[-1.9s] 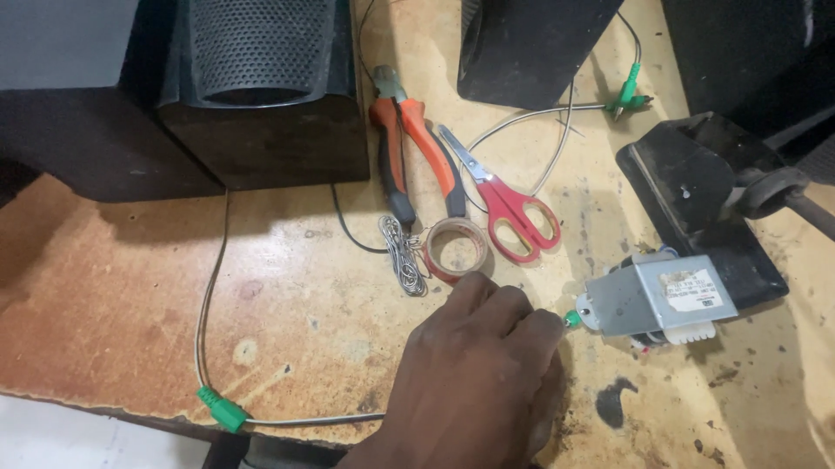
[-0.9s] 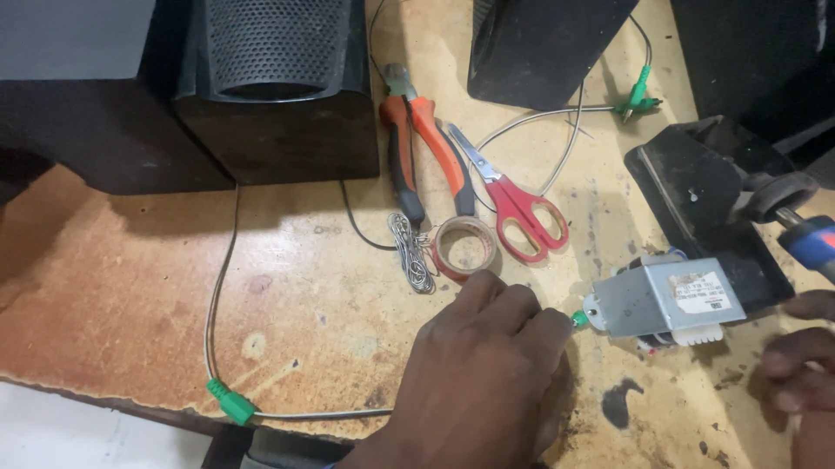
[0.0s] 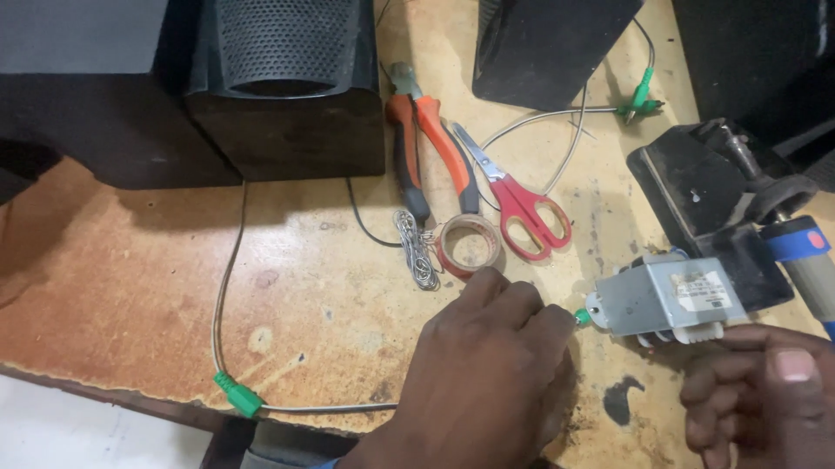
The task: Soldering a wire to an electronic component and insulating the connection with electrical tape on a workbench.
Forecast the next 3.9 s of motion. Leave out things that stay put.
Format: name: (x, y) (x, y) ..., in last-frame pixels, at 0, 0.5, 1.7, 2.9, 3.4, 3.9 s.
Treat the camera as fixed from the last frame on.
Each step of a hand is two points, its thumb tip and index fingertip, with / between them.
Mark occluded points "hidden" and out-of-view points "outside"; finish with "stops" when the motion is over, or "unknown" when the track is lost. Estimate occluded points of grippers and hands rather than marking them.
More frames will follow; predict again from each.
audio cable with green plug: (243, 397) (240, 400) (240, 403) (222, 416) (230, 413) (233, 410)
left hand: (557, 356)/(541, 350) (557, 361)/(539, 354) (556, 366)/(537, 358) (537, 352)/(549, 337) (532, 356)/(531, 332) (557, 352)/(543, 347)
right hand: (736, 337)/(700, 384) (732, 335)/(730, 340) (661, 340)/(769, 315) (689, 363)/(726, 331) (638, 340)/(680, 288) (643, 322)/(717, 253)

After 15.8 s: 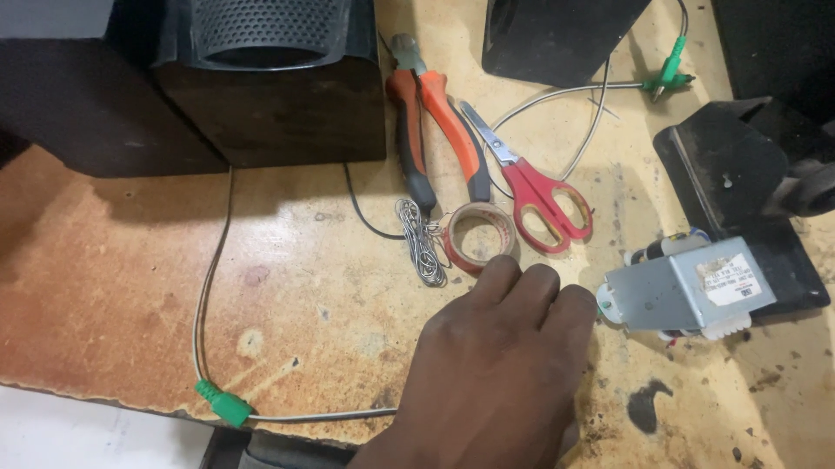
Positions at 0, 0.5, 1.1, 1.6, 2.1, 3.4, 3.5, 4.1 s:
small metal transformer: (689, 287) (689, 287) (689, 287) (689, 287) (689, 287) (702, 286) (711, 284) (766, 300)
red electrical tape roll: (481, 238) (481, 238) (481, 238) (481, 238) (481, 238) (481, 238) (481, 238) (555, 257)
audio cable with green plug: (230, 408) (340, 416) (578, 319) (227, 416) (227, 416) (237, 431) (235, 443) (242, 446)
left hand: (540, 367)/(557, 341) (528, 384)/(541, 349) (605, 324)/(605, 284) (468, 318)/(463, 358) (613, 359)/(593, 229) (621, 348)/(613, 239) (619, 354)/(626, 241) (510, 314)/(557, 303)

